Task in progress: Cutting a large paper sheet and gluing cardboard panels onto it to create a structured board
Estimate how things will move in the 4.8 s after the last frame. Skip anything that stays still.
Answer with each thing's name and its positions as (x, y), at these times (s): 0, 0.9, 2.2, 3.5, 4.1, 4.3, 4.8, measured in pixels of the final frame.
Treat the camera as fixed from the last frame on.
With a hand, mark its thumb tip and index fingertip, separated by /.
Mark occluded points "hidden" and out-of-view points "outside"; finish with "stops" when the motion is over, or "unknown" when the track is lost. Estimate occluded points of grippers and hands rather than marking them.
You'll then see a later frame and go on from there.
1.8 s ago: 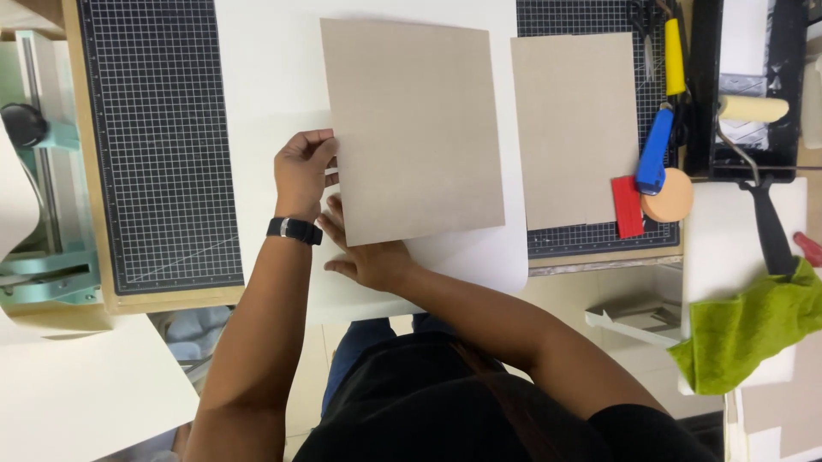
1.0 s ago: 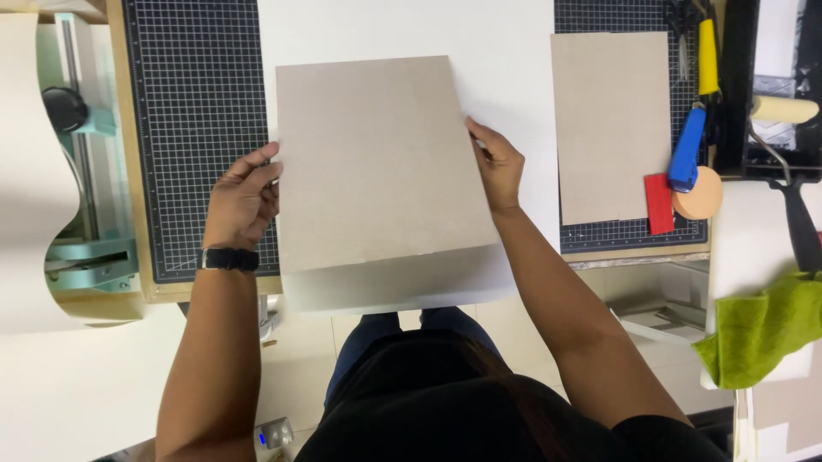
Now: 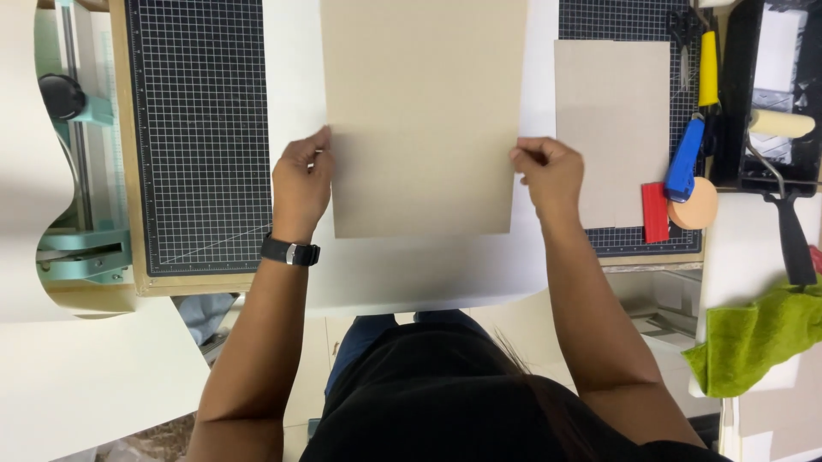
large cardboard panel: (424, 113) (417, 136) (418, 136) (402, 136) stops
left hand: (325, 155)/(327, 129) (328, 163)/(333, 142) (329, 164)/(331, 146) (315, 173)/(316, 152) (317, 251)/(315, 225) stops
right hand: (513, 152)/(518, 142) (500, 162)/(501, 153) (499, 164)/(502, 153) (494, 168)/(501, 138) (498, 238)/(498, 230) stops

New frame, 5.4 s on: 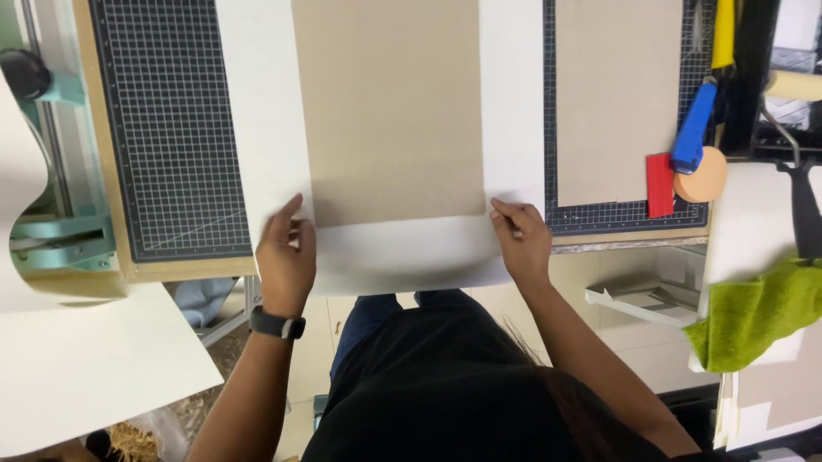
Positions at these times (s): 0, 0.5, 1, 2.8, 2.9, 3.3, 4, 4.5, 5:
narrow cardboard strip: (584, 104) (584, 104) (584, 104) (635, 81) (617, 63) (528, 103) (517, 102) stops
left hand: (301, 223)/(302, 195) (470, 45)/(477, 9) (566, 12)/outside unknown
right hand: (491, 214)/(491, 202) (473, 227)/(474, 206) (546, 210)/(559, 194) (587, 133)/(664, 60) (572, 119)/(647, 46) (495, 123)/(541, 84) (483, 115)/(529, 83) stops

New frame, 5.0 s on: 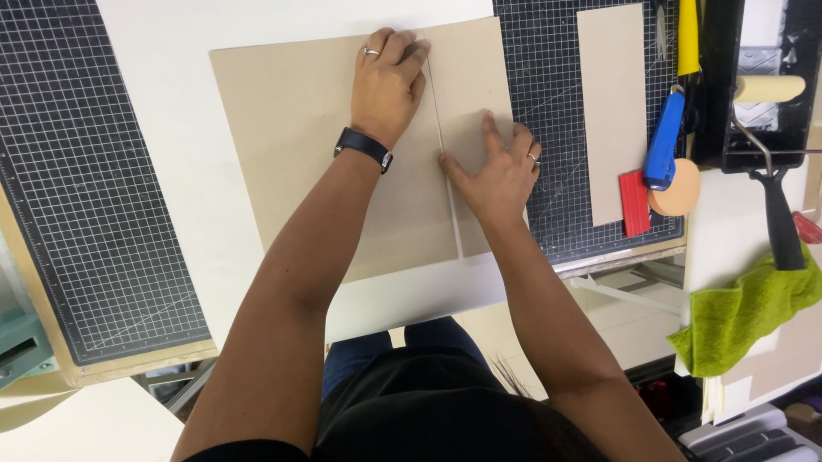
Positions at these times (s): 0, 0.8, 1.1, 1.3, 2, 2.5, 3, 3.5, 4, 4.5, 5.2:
left hand: (409, 67)/(425, 47) (443, 143)/(436, 84) (454, 235)/(449, 163) (456, 232)/(450, 164) (455, 186)/(443, 157) (461, 130)/(441, 65) (468, 161)/(458, 72) (466, 251)/(463, 175) (457, 213)/(465, 163) (499, 79)/(495, 27) (610, 23)/(605, 5)
right hand: (441, 157)/(487, 117) (445, 157)/(488, 115) (453, 157)/(486, 115) (452, 157)/(485, 117) (497, 125)/(517, 96) (466, 130)/(506, 104) (486, 144)/(519, 96) (513, 195)/(518, 176) (482, 199)/(511, 172) (503, 245)/(506, 230) (636, 221)/(667, 217)

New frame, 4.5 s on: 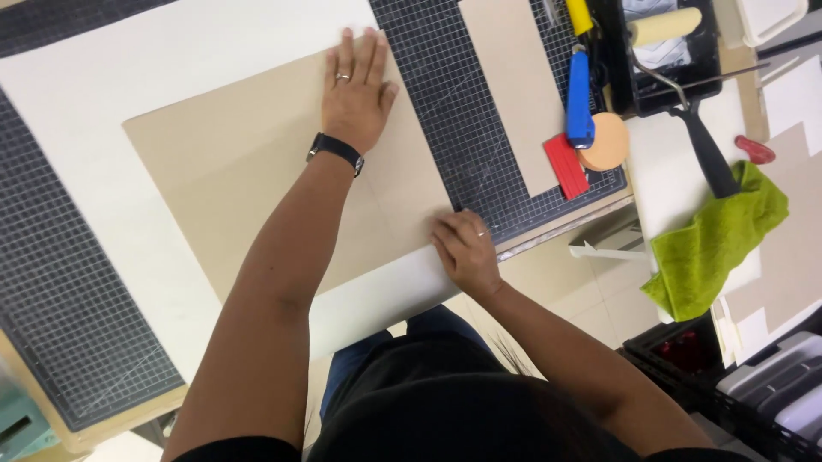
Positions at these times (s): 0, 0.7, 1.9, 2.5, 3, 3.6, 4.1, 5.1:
narrow cardboard strip: (516, 92) (516, 88) (358, 143) (331, 183) (168, 290) outside (67, 280) (115, 255)
red plastic squeegee: (566, 166) (564, 163) (556, 179) stops
left hand: (392, 81)/(374, 36) (492, 3)/outside (277, 139)/(279, 134) (262, 226)/(213, 175) (154, 317)/(149, 299) outside (30, 300)/(28, 300) (72, 276)/(61, 254)
right hand: (433, 235)/(432, 220) (563, 182)/(591, 171) (423, 194)/(414, 101) (390, 247)/(351, 157) (197, 366)/(171, 297) (162, 270)/(152, 230) (143, 176)/(120, 148) (127, 196)/(107, 150)

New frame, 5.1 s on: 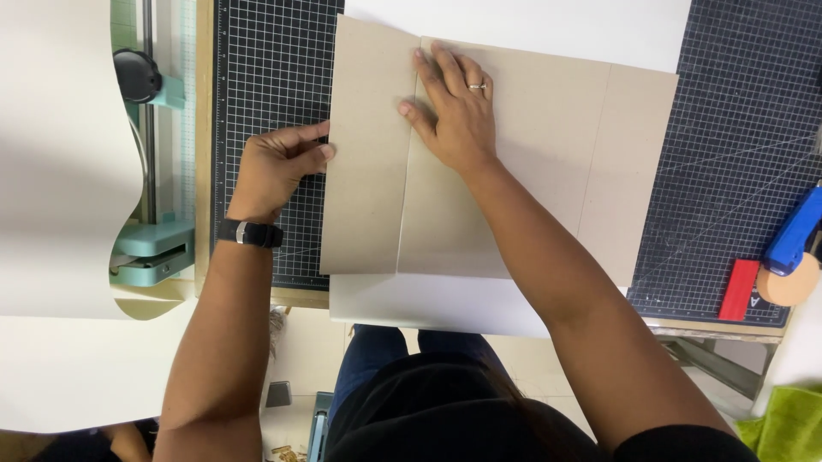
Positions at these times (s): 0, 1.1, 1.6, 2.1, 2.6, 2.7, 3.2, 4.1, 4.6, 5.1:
left hand: (331, 151)/(329, 125) (325, 151)/(327, 127) (410, 210)/(325, 137) (410, 214)/(358, 144) (404, 213)/(373, 162) (404, 213)/(377, 167) (411, 219)/(393, 184) (409, 254)/(391, 223) (407, 257)/(358, 232) (405, 132)/(334, 110)

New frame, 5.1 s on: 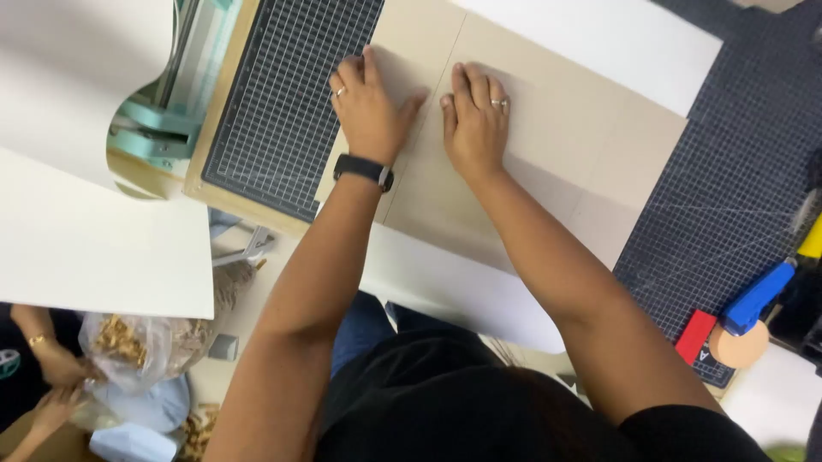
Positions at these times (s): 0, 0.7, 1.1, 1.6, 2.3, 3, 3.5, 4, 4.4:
large cardboard panel: (509, 151) (509, 151) (509, 151) (509, 151) (503, 155) (496, 188) hidden hidden hidden
narrow cardboard strip: (616, 199) (616, 199) (616, 199) (616, 199) (607, 201) (585, 235) hidden hidden hidden
large white paper sheet: (507, 154) (507, 154) (507, 154) (500, 156) (487, 187) (482, 230) (364, 207) (498, 166) (506, 156)
left hand: (426, 97)/(366, 55) (440, 61)/(378, 23) (424, 147)/(384, 91) (323, 259)/(289, 251) (285, 209)/(338, 241) (367, 178)/(387, 162) (585, 245)/(728, 162) (529, 248)/(552, 198) (548, 289)/(573, 247)
right hand: (446, 99)/(455, 70) (451, 66)/(466, 25) (436, 51)/(465, 14) (427, 59)/(446, 30) (413, 179)/(440, 153) (414, 219)/(457, 176) (516, 187)/(489, 198) (663, 344)/(665, 345) (675, 322)/(707, 332)

